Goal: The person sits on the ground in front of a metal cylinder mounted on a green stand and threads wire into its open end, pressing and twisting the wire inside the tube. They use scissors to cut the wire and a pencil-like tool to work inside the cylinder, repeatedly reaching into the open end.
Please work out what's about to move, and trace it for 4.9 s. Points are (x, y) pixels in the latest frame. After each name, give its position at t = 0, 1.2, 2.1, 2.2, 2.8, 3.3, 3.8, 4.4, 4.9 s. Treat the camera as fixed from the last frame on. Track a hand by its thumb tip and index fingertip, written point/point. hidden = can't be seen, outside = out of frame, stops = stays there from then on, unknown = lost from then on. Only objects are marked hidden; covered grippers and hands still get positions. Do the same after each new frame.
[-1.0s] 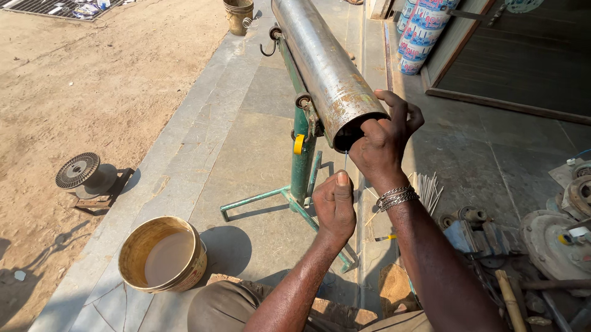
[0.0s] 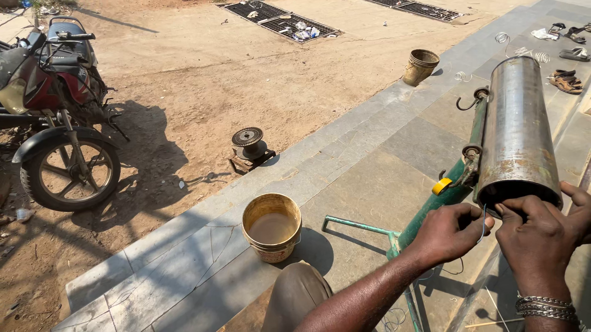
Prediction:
thin blue wire: (483, 221) (480, 199) (482, 206) (483, 208) (485, 213) (493, 214) (501, 212) (510, 245) (517, 251)
left hand: (489, 223)/(484, 221) (482, 202)/(479, 192) (479, 203)/(471, 196) (479, 204)/(472, 198) (485, 203)/(478, 197) (486, 213)/(488, 200) (496, 213)/(494, 202) (501, 261)/(516, 265) (513, 264)/(511, 265)
right hand: (510, 210)/(508, 212) (494, 194)/(485, 189) (498, 200)/(489, 191) (503, 202)/(493, 193) (497, 205)/(492, 197) (523, 217)/(512, 210) (512, 215)/(509, 210) (549, 228)/(549, 226) (559, 205)/(565, 219)

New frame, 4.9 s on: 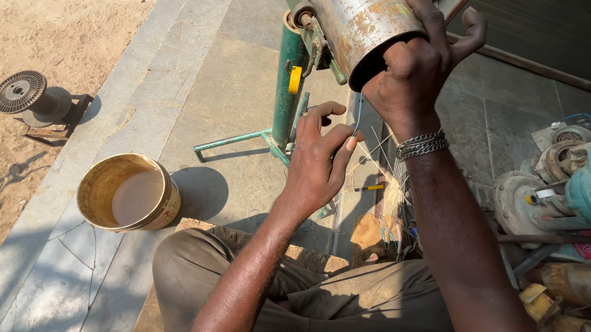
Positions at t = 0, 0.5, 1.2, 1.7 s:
thin blue wire: (358, 116) (356, 104) (341, 100) (341, 106)
left hand: (357, 137)/(356, 135) (370, 133)/(361, 150) (337, 131)/(344, 146) (352, 139)/(343, 150)
right hand: (381, 47)/(388, 61) (374, 59)/(382, 61) (378, 73)/(376, 67) (369, 67)/(372, 66)

